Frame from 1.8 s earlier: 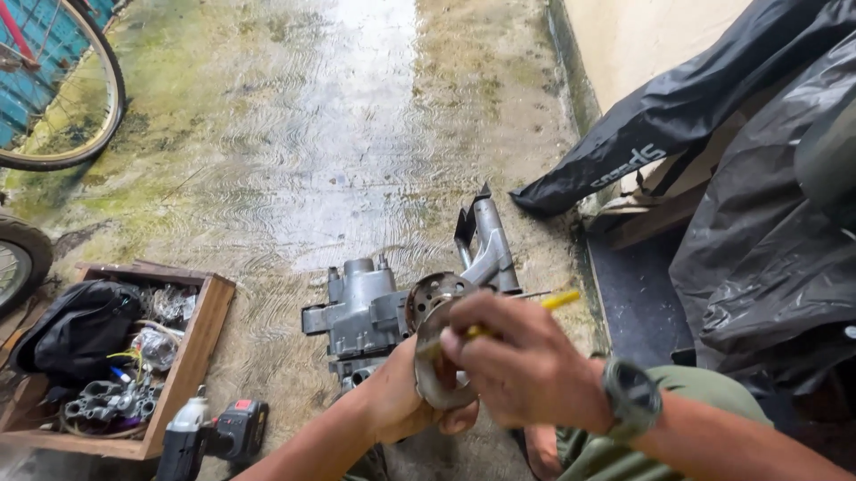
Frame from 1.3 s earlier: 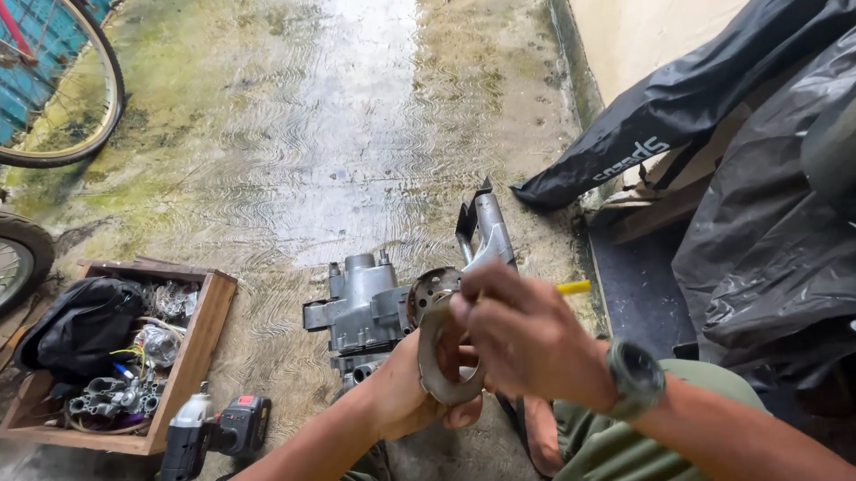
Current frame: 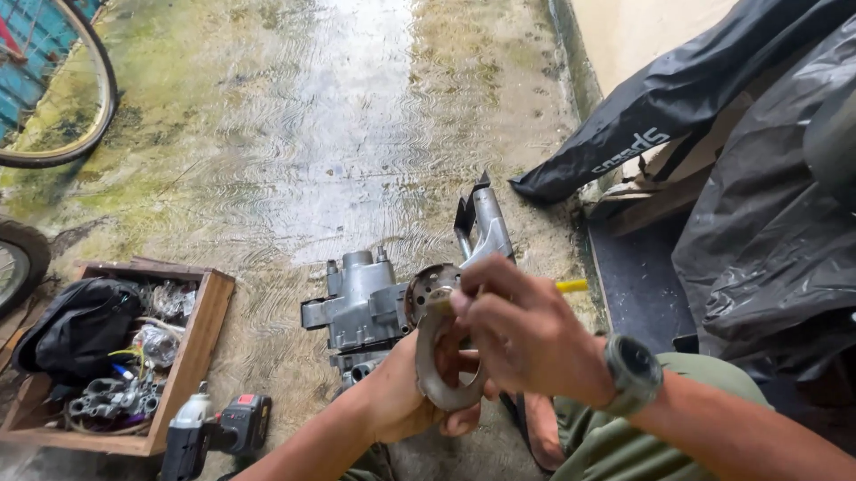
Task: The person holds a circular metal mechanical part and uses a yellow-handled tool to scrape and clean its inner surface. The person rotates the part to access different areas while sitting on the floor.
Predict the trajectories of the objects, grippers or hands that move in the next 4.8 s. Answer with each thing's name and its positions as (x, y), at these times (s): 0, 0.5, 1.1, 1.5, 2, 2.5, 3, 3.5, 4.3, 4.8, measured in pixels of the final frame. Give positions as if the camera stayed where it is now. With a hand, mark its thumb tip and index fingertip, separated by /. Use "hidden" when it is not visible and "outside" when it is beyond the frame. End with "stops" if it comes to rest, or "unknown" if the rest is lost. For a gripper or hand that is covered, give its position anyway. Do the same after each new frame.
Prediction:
flat metal ring: (451, 354) (467, 367) (467, 348) (465, 335) (460, 336) (452, 337) (451, 339) (464, 338) (457, 338) (458, 335)
yellow-handled brush: (511, 295) (529, 257) (533, 253) (528, 285) (521, 293) (514, 311) (505, 326) (518, 299) (505, 324) (512, 306)
left hand: (474, 312)/(497, 353) (485, 323)/(544, 327) (455, 284)/(526, 288) (453, 274)/(516, 283) (467, 285)/(509, 287) (468, 289)/(511, 296) (471, 283)/(515, 298) (474, 289)/(517, 312) (476, 286)/(518, 322) (473, 289)/(517, 331)
right hand: (479, 305)/(472, 321) (507, 256)/(522, 263) (517, 258)/(521, 257) (480, 299)/(483, 300) (471, 307)/(478, 311) (463, 326)/(469, 339) (465, 341)/(467, 350) (476, 308)/(480, 319) (466, 335)/(469, 342) (471, 314)/(471, 321)

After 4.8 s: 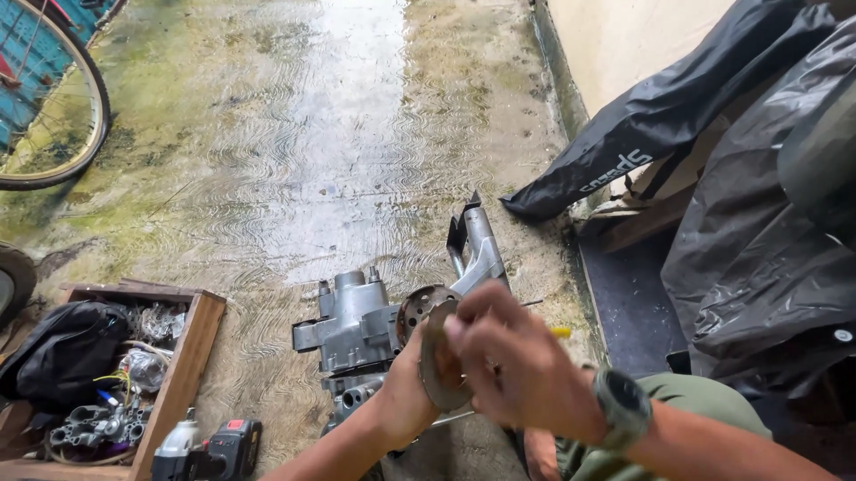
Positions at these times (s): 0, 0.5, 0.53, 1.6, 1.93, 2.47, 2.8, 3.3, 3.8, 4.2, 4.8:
yellow-handled brush: (500, 329) (502, 316) (497, 321) (521, 266) (526, 263) (506, 313) (496, 336) (502, 333) (500, 335) (509, 309) (508, 305)
left hand: (462, 310)/(507, 352) (463, 316)/(508, 367) (462, 315)/(506, 368) (441, 311)/(525, 335) (439, 310)/(516, 318) (447, 312)/(471, 327) (454, 314)/(480, 331) (452, 316)/(483, 333) (452, 314)/(487, 335) (455, 313)/(493, 336) (453, 309)/(495, 333)
right hand: (460, 337)/(460, 344) (459, 322)/(470, 329) (458, 333)/(465, 339) (501, 268)/(504, 267) (509, 264)/(510, 259) (464, 331)/(464, 330) (453, 350)/(457, 355) (465, 345)/(459, 346) (457, 353)/(454, 346) (470, 324)/(472, 328) (469, 318)/(470, 329)

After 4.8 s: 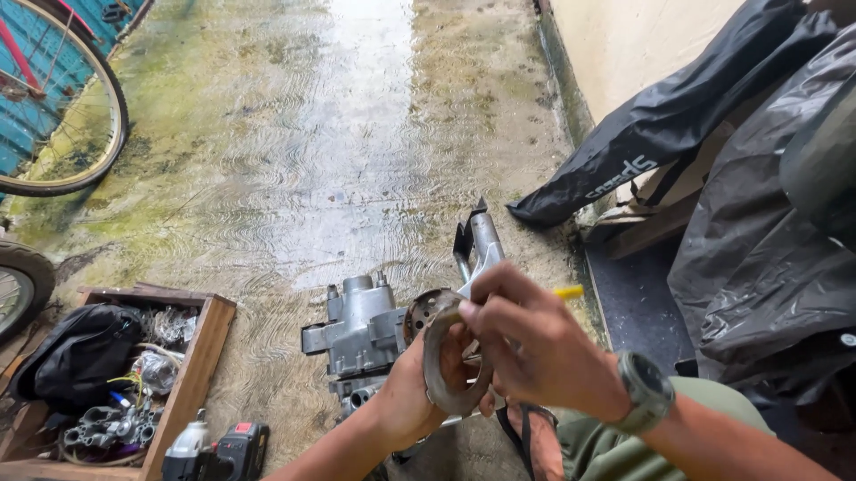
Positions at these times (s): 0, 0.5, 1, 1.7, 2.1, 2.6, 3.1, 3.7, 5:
left hand: (460, 310)/(502, 334) (459, 308)/(502, 331) (458, 307)/(501, 332) (457, 311)/(501, 348) (482, 339)/(500, 323) (453, 308)/(507, 357) (461, 316)/(506, 340) (458, 317)/(502, 347) (475, 337)/(500, 340)
right hand: (475, 318)/(477, 328) (475, 331)/(470, 329) (472, 320)/(469, 313) (472, 316)/(493, 318) (477, 314)/(499, 322) (475, 328)/(494, 338) (485, 311)/(497, 321) (481, 320)/(504, 340) (478, 334)/(502, 347)

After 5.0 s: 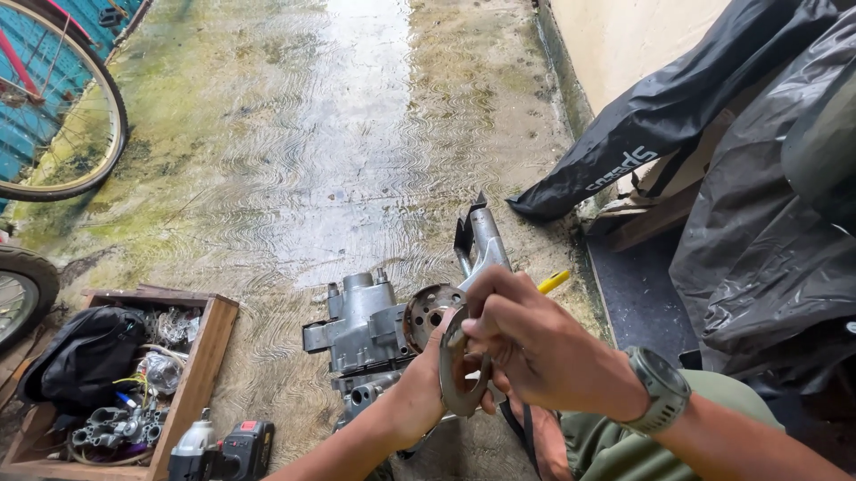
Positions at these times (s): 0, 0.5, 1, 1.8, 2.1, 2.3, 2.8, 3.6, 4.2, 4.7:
yellow-handled brush: (511, 307) (506, 306) (503, 312) (501, 321) (502, 318) (505, 311) (506, 322) (509, 313) (505, 325) (516, 307)
left hand: (477, 333)/(502, 336) (484, 340)/(506, 329) (444, 307)/(507, 337) (446, 305)/(503, 343) (452, 303)/(498, 356) (437, 312)/(494, 332) (446, 310)/(504, 357) (433, 307)/(501, 343) (442, 312)/(492, 317) (455, 311)/(508, 318)
right hand: (479, 330)/(503, 343) (480, 328)/(493, 332) (476, 328)/(498, 340) (483, 337)/(493, 352) (475, 338)/(492, 349) (477, 324)/(499, 336) (482, 344)/(488, 352) (483, 327)/(500, 338) (478, 345)/(496, 357) (493, 316)/(503, 325)

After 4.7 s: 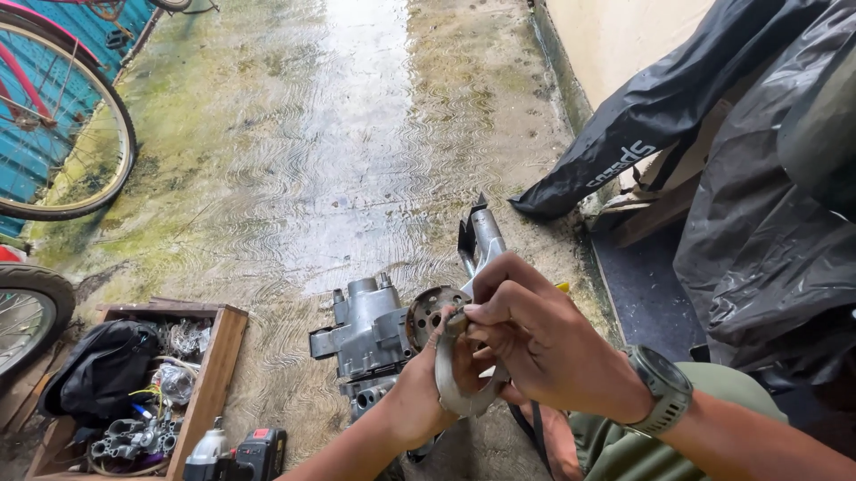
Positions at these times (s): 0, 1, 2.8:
flat metal ring: (469, 363) (460, 344) (457, 336)
yellow-handled brush: (508, 306) (515, 297) (502, 327)
left hand: (453, 313)/(506, 317) (444, 299)/(500, 288) (450, 294)/(496, 282)
right hand: (486, 316)/(495, 324) (481, 317)/(488, 320) (471, 362)/(462, 368)

